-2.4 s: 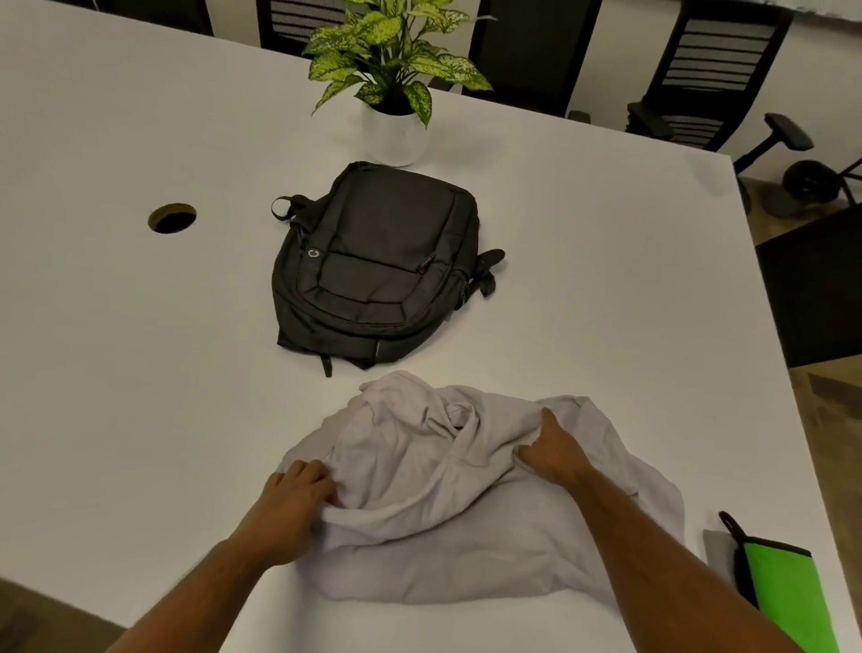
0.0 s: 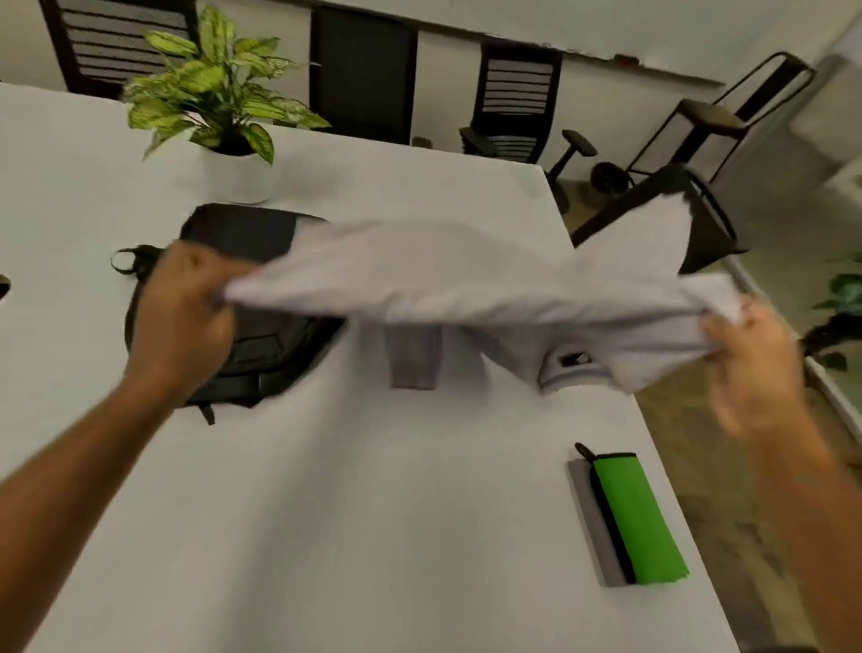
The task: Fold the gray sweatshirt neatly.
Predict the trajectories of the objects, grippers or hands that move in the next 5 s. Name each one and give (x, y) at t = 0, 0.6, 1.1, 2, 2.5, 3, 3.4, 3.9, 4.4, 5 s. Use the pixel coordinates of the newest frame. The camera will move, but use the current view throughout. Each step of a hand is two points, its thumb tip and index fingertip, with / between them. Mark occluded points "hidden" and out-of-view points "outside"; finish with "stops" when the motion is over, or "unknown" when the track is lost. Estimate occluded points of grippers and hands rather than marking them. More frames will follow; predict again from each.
gray sweatshirt: (471, 289) (418, 459) (400, 511) (402, 490) (403, 500) (390, 485) (378, 479) (397, 482) (394, 495) (391, 530)
left hand: (218, 300)/(252, 273) (177, 590)/(234, 565) (145, 638)/(188, 620) (204, 579)/(197, 567) (285, 482)/(256, 492) (284, 423)/(282, 419) (250, 389)/(247, 378) (344, 436)/(333, 419) (345, 501)/(335, 463) (337, 535)/(325, 495)
right hand: (685, 310)/(704, 294) (582, 571)/(606, 593) outside (577, 578)/(582, 581) (545, 486)/(563, 496) (473, 436)/(489, 412) (488, 437)/(497, 426) (517, 450)/(531, 430) (517, 551)/(543, 513) (547, 511)/(573, 493)

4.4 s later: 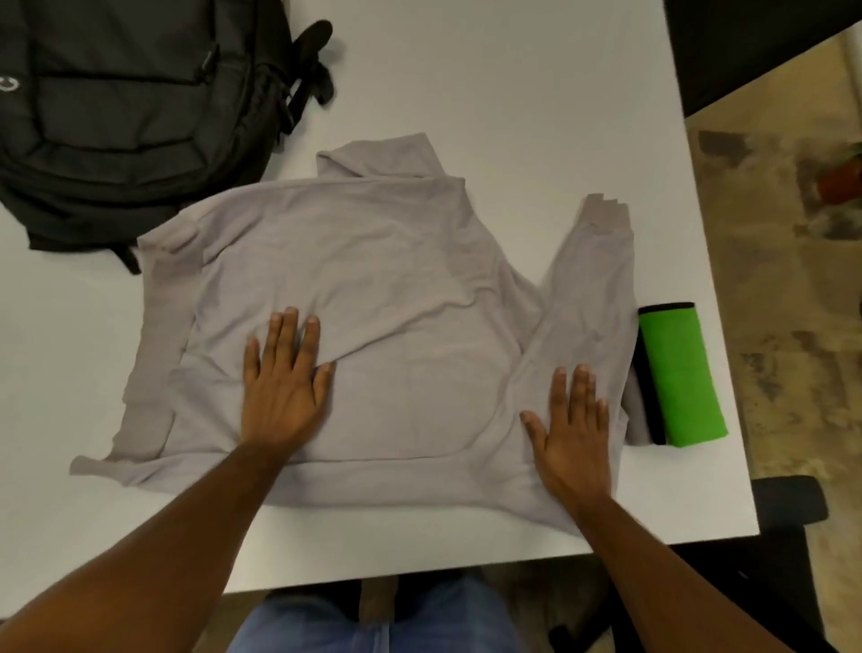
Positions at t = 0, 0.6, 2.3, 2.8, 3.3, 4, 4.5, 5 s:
gray sweatshirt: (384, 357) (382, 397) (380, 403) (373, 391) (374, 379) (388, 358) (398, 364) (405, 362)
left hand: (324, 365)/(306, 321) (317, 403)/(299, 359) (378, 335)/(362, 293) unknown
right hand: (530, 413)/(565, 373) (572, 374)/(607, 353) (464, 321)/(467, 289) (440, 223)/(444, 213) (420, 173)/(420, 180) (542, 128)/(545, 104) (547, 301)/(537, 299) (572, 272)/(594, 263)

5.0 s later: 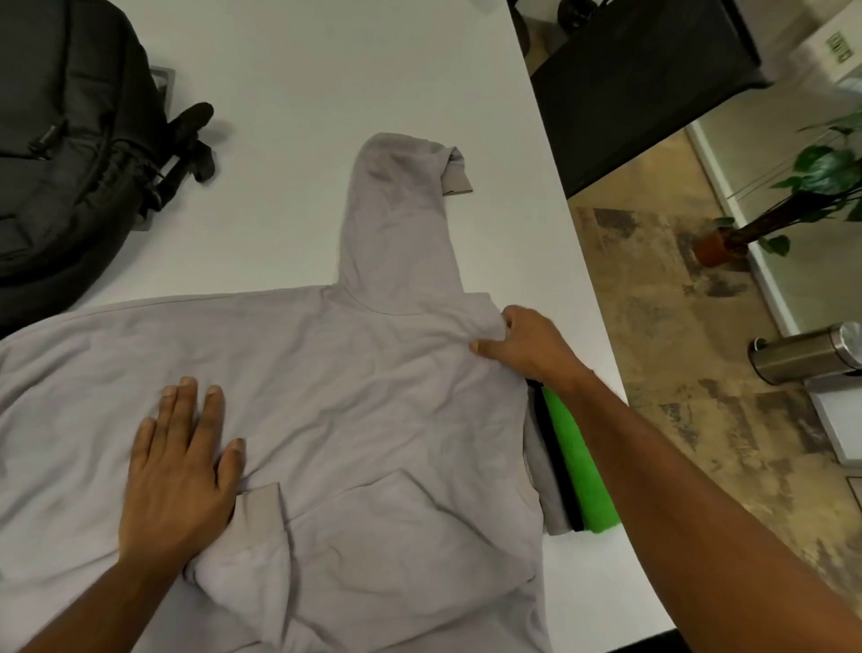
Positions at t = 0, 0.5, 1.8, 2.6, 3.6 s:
gray sweatshirt: (283, 464) (303, 465) (298, 478) (296, 479) (266, 488)
folded green and gray cloth: (570, 464) (578, 438) (623, 461) stops
left hand: (233, 444)/(209, 392) (236, 449)/(212, 395) (415, 558)/(419, 490) (426, 543)/(410, 472) (186, 571)/(191, 515)
right hand: (469, 346)/(491, 336) (548, 444)/(583, 407) (508, 640)/(520, 604) (491, 409)/(499, 391) outside/(372, 605)

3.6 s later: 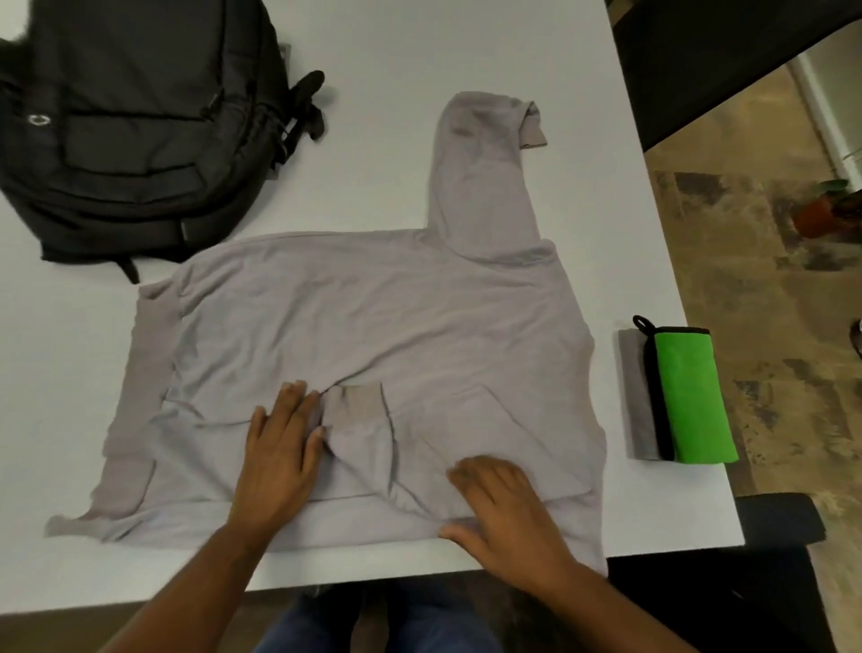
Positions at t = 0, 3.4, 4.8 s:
gray sweatshirt: (370, 377) (355, 370) (402, 365)
left hand: (317, 428)/(315, 395) (287, 327)/(283, 315) (460, 85)/(488, 86)
right hand: (442, 524)/(450, 474) (582, 416)/(588, 440) (584, 460)/(596, 455)

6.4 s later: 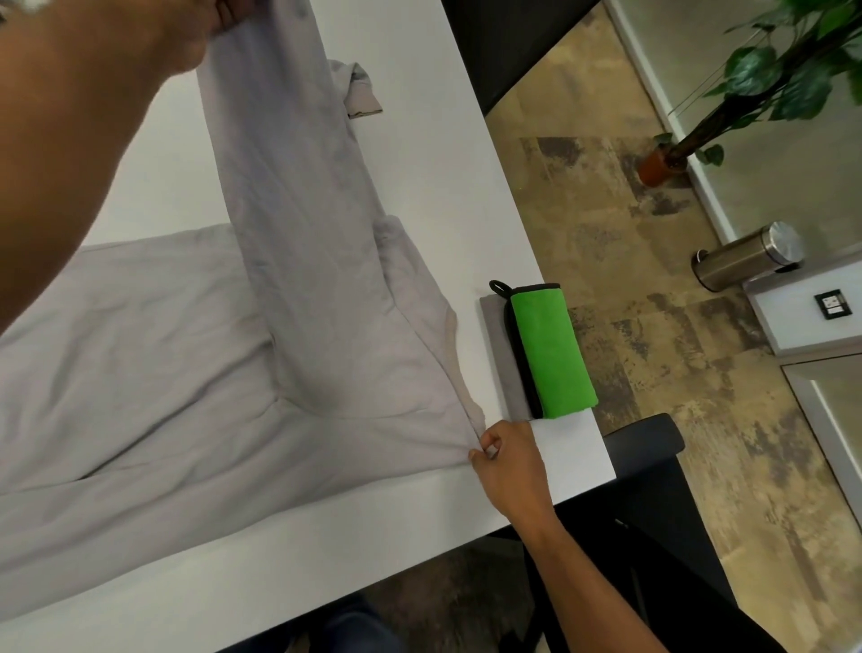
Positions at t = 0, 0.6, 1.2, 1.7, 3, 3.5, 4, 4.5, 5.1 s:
gray sweatshirt: hidden (184, 392) (211, 386) (193, 396) (188, 394) (175, 399) (203, 398) (233, 388) (206, 389)

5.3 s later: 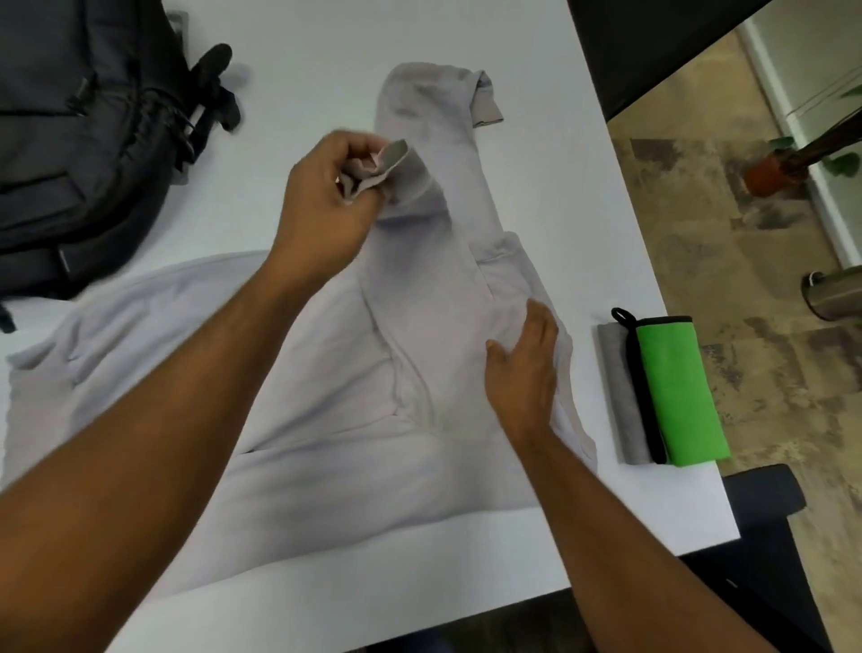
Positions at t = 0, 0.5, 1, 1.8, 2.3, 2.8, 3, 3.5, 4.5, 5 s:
gray sweatshirt: (317, 397) (295, 409) (314, 407) (305, 415) (292, 417) (304, 406) stops
left hand: (376, 191)/(382, 153) (106, 449)/(86, 444) (36, 542)/(74, 528) outside/(8, 535) (50, 558)/(42, 552) (47, 555)/(42, 551) (47, 548)/(42, 545) (127, 521)/(109, 502) (216, 468)/(192, 413) (213, 467)/(194, 412)
right hand: (495, 343)/(531, 304) (527, 372)/(525, 368) (526, 487)/(516, 481) (544, 499)/(529, 501) (543, 472)/(548, 449) (536, 457)/(559, 443) (542, 455)/(550, 439) (474, 438)/(482, 404) (372, 433)/(387, 373) (371, 430)/(386, 373)

